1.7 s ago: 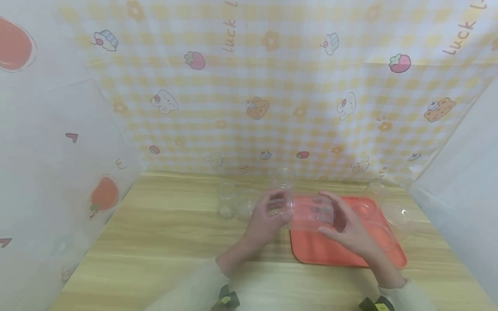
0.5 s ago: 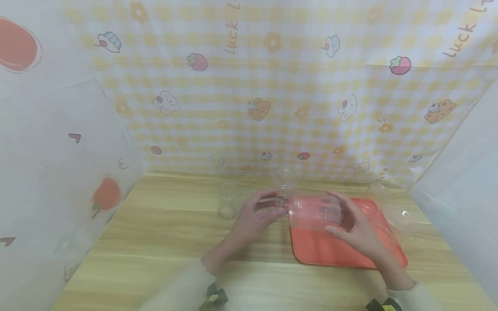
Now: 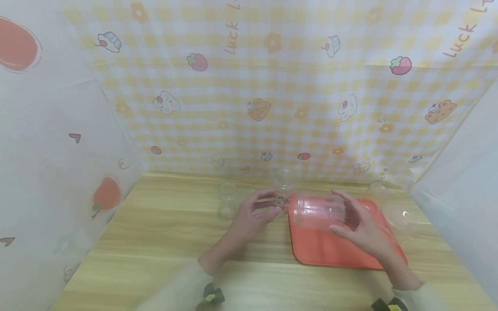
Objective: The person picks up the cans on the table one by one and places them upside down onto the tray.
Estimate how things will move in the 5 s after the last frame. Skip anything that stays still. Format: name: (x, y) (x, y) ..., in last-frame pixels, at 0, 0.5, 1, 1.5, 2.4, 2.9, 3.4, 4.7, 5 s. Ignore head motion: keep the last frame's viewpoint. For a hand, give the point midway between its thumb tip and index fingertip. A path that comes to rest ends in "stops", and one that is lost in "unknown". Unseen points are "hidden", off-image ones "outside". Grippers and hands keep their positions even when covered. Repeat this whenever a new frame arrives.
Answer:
wide clear plastic can: (319, 213) (324, 212) (328, 211) (331, 210) (328, 208) stops
left hand: (275, 202) (274, 208) (267, 220) (256, 219) (232, 195) (229, 188) (231, 186) (231, 190) (231, 192)
right hand: (330, 210) (334, 211) (338, 211) (341, 208) (339, 203) (338, 205) (338, 205) (335, 207) (333, 206)

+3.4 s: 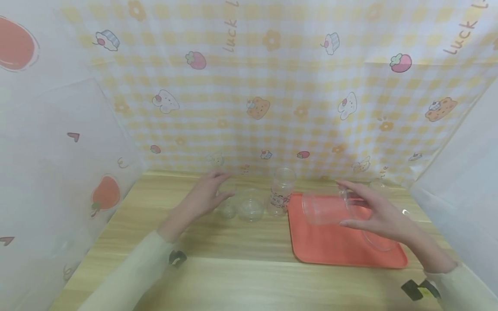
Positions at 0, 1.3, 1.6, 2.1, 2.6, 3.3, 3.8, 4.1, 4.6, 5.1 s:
wide clear plastic can: (327, 208) (325, 209) (324, 208) (327, 207) (333, 205) (338, 201) stops
right hand: (338, 203) (335, 206) (333, 205) (333, 203) (335, 201) (336, 196) stops

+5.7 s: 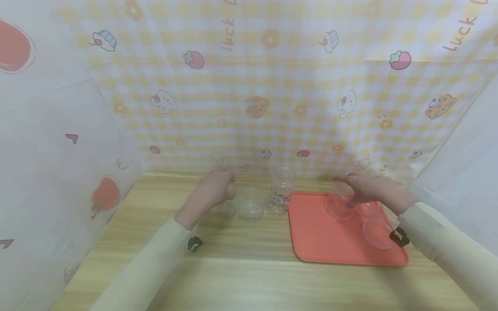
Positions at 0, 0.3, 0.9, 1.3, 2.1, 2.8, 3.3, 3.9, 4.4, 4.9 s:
slim tall clear plastic can: (226, 200) (227, 200) (226, 200) (226, 200) (223, 198) (213, 198) (208, 199) (200, 203) (197, 208) (196, 213)
left hand: (231, 189) (231, 189) (231, 190) (231, 189) (227, 184) (217, 185) (207, 185) (198, 192) (193, 196) (191, 199)
right hand: (338, 196) (338, 196) (339, 195) (339, 191) (339, 192) (341, 193) (345, 193) (348, 197) (349, 201) (351, 206)

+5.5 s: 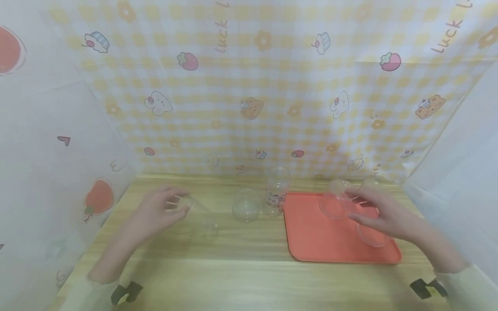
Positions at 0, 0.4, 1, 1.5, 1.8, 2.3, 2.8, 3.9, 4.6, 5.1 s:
slim tall clear plastic can: (196, 215) (202, 214) (210, 213) (217, 211) (220, 209) (225, 208) (230, 207) (241, 207) (247, 203) (250, 202)
left hand: (185, 203) (190, 203) (195, 202) (200, 202) (202, 202) (205, 202) (208, 201) (218, 197) (222, 194) (225, 193)
right hand: (347, 208) (345, 207) (342, 204) (340, 205) (339, 204) (334, 203) (330, 202) (323, 202) (319, 202) (315, 203)

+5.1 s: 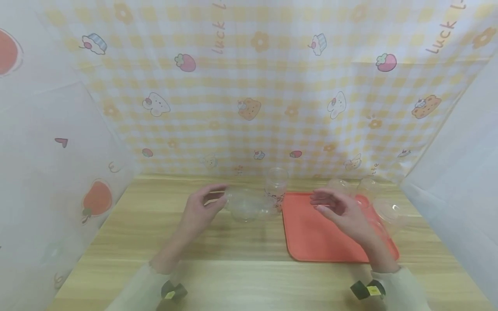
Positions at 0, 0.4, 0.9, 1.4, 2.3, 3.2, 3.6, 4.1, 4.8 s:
slim tall clear plastic can: (248, 202) (250, 202) (252, 201) (255, 200) (257, 200) (265, 203) (268, 204) stops
left hand: (223, 194) (225, 194) (227, 193) (230, 193) (235, 191) (243, 195) (245, 196) stops
right hand: (313, 202) (312, 202) (308, 202) (304, 202) (295, 200) (288, 202) (282, 205) stops

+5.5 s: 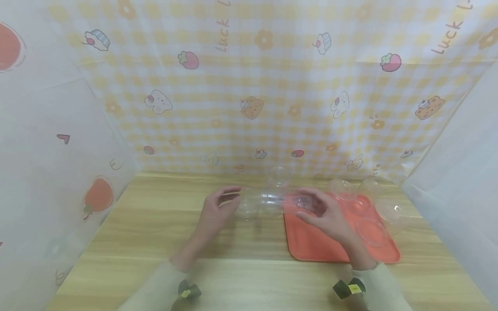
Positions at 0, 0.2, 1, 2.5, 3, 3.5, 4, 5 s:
slim tall clear plastic can: (286, 202) (288, 202) (294, 203) (312, 206) (312, 206) (312, 206) (314, 207) (323, 210)
left hand: (237, 195) (237, 196) (242, 196) (252, 196) stops
right hand: (295, 204) (296, 205) (304, 206) (322, 211) (321, 212) (322, 212) (324, 212) (333, 214)

